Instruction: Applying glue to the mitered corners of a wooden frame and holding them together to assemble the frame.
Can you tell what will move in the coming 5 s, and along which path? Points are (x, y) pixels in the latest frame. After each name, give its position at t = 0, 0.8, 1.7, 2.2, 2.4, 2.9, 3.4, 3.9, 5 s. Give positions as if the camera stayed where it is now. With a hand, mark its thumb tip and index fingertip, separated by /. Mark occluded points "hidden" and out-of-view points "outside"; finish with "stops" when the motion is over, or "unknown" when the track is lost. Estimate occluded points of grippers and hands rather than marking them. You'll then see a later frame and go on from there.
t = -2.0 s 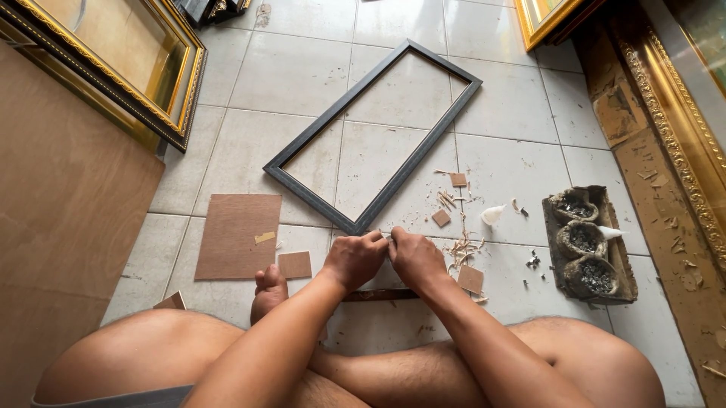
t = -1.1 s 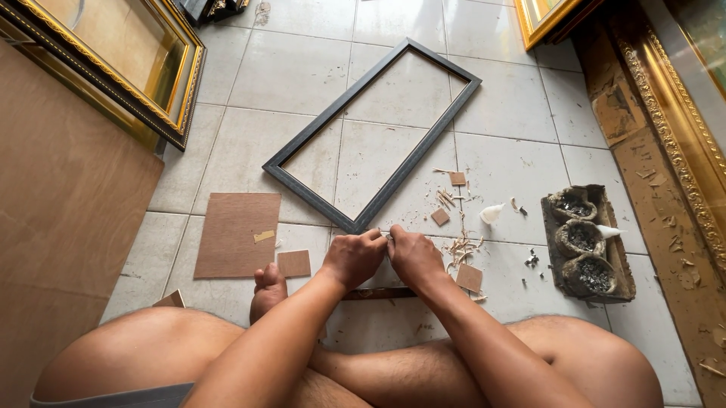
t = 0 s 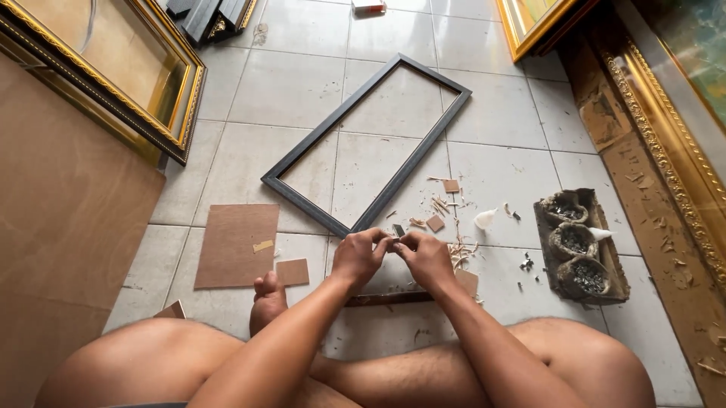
metal cutter blade: (399, 231) (399, 231) (399, 231) (399, 231) (403, 237) (399, 246) (385, 251) (376, 251) (372, 252)
small plywood triangle: (391, 241) (384, 237) (389, 213) (382, 245) (379, 257) (374, 255) stops
small plywood triangle: (398, 244) (405, 239) (404, 228) (391, 241) (376, 242) stops
left hand: (388, 238)/(387, 243) (385, 242)/(385, 237) (387, 220)/(392, 240) (386, 237)/(385, 241) (380, 259)/(382, 264) (368, 262)/(370, 265) (361, 257)/(368, 263) stops
right hand: (395, 245)/(395, 243) (410, 236)/(410, 230) (403, 231)/(403, 229) (400, 246)/(399, 238) (409, 255)/(412, 242) (409, 261)/(411, 257) (398, 267)/(386, 252) (396, 263)/(383, 261) (389, 268)/(379, 264)

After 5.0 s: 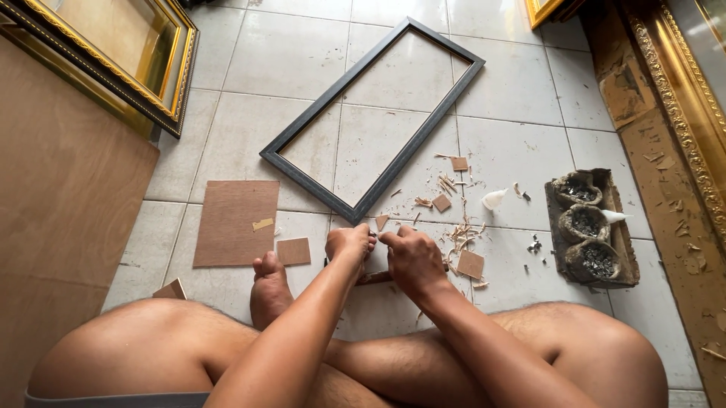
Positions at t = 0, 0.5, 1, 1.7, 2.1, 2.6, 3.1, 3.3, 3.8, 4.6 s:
metal cutter blade: (378, 236) (377, 234) (399, 222) (397, 225) (396, 225) (386, 236) (376, 235) stops
small plywood triangle: (372, 235) (373, 235) (375, 234) (363, 214) (371, 221) (364, 231) stops
left hand: (365, 235)/(372, 239) (366, 236)/(373, 239) (373, 236)/(378, 238) (351, 225)/(357, 220) (372, 229)/(367, 224) (362, 228)/(366, 242) (359, 235)/(364, 244) (364, 232)/(361, 242) (367, 235)/(364, 242) (368, 237)/(365, 244)
right hand: (393, 250)/(383, 245) (389, 248)/(380, 242) (401, 237)/(404, 221) (400, 241)/(397, 225) (398, 238)/(395, 221) (397, 246)/(386, 233) (396, 242)/(383, 236) (395, 241)/(383, 236) (393, 243)/(387, 242) (395, 247)/(386, 250)

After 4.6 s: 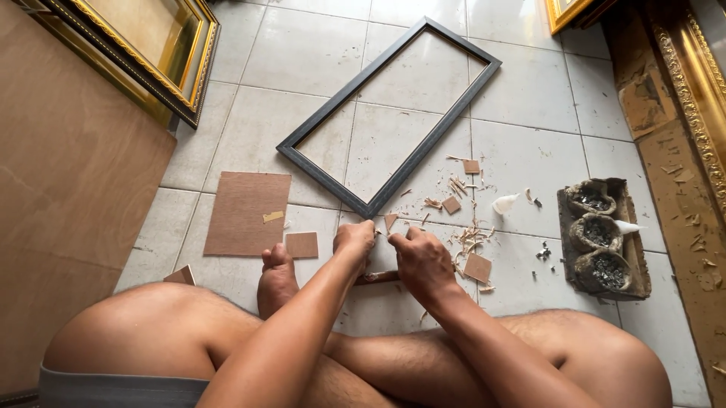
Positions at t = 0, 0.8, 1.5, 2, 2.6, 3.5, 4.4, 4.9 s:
metal cutter blade: (385, 236) (384, 236) (420, 231) (415, 221) (419, 226) (426, 235) stops
small white glue bottle: (504, 205) (504, 205) (504, 205) (504, 205) (504, 205) (505, 205) (410, 234) (411, 229)
small plywood triangle: (378, 231) (377, 229) (391, 226) (412, 214) (394, 218) (393, 221) hidden hidden
left hand: (377, 234)/(373, 241) (378, 239)/(371, 243) (386, 225)/(391, 234) (361, 214)/(359, 203) (387, 218)/(389, 216) (382, 211)/(384, 210) (377, 212)/(369, 210) (377, 211)/(370, 211)
right hand: (403, 245)/(394, 247) (397, 244)/(391, 241) (427, 235)/(421, 232) (418, 214)/(415, 211) (398, 216)/(399, 212) (494, 214)/(519, 210) (402, 238)/(407, 236) (401, 234)/(405, 231)

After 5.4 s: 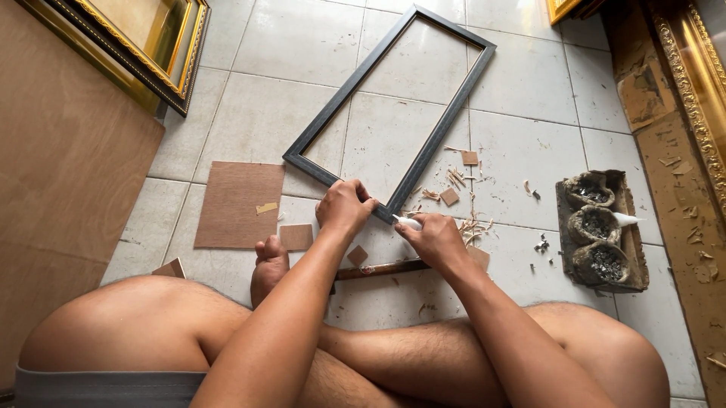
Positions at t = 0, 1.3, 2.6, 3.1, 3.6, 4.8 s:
small white glue bottle: (410, 224) (399, 219) (487, 190) (489, 197) stops
small plywood triangle: hidden hidden (381, 190) (394, 203) (394, 204) (398, 207)
left hand: (373, 202)/(366, 203) (372, 201)/(366, 201) (381, 194)/(374, 185) (387, 201)/(383, 195) (389, 203)/(383, 197) (382, 193)/(378, 190)
right hand: (399, 227)/(405, 229) (390, 221)/(399, 228) (476, 195)/(484, 188) (434, 201)/(438, 192) (393, 213)/(401, 201) (401, 206)/(402, 198)

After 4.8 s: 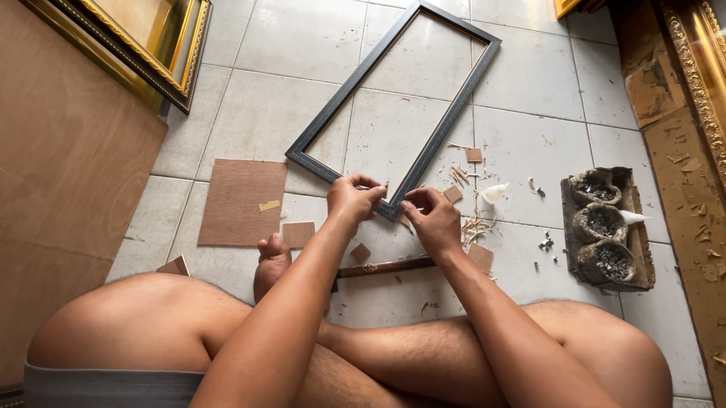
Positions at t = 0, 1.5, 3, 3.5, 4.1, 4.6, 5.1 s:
black rectangular wooden frame: (394, 109) (394, 109) (394, 109) (393, 108) (393, 108) (321, 103) (340, 96)
small plywood triangle: (402, 205) (391, 211) (391, 213) (388, 211) (413, 180) (435, 152) (462, 130)
left hand: (385, 191)/(381, 187) (382, 211)/(382, 208) (383, 198)/(382, 202) (369, 210)/(366, 191) (360, 203)/(363, 186) (400, 174)/(396, 160) (387, 189)/(384, 173)
right hand: (404, 204)/(405, 195) (399, 207)/(400, 203) (409, 196)/(410, 204) (412, 222)/(388, 207) (392, 218)/(376, 209) (404, 199)/(392, 194) (430, 185)/(432, 174)

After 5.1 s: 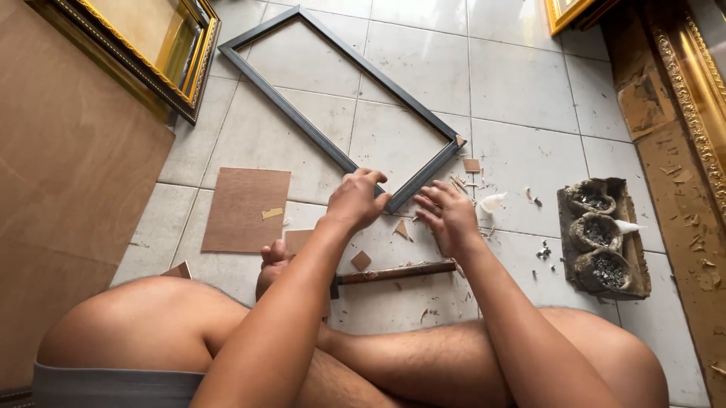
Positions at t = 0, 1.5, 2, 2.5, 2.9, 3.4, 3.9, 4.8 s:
metal cutter blade: hidden (424, 230) (396, 232) (385, 233) stops
small plywood triangle: (400, 229) (381, 231) stops
left hand: (387, 197)/(385, 181) (384, 225)/(372, 222) (373, 230)/(382, 237) (370, 224)/(378, 237) stops
right hand: (430, 193)/(431, 183) (429, 244)/(432, 238) (404, 241)/(396, 229) (399, 241)/(394, 238) stops

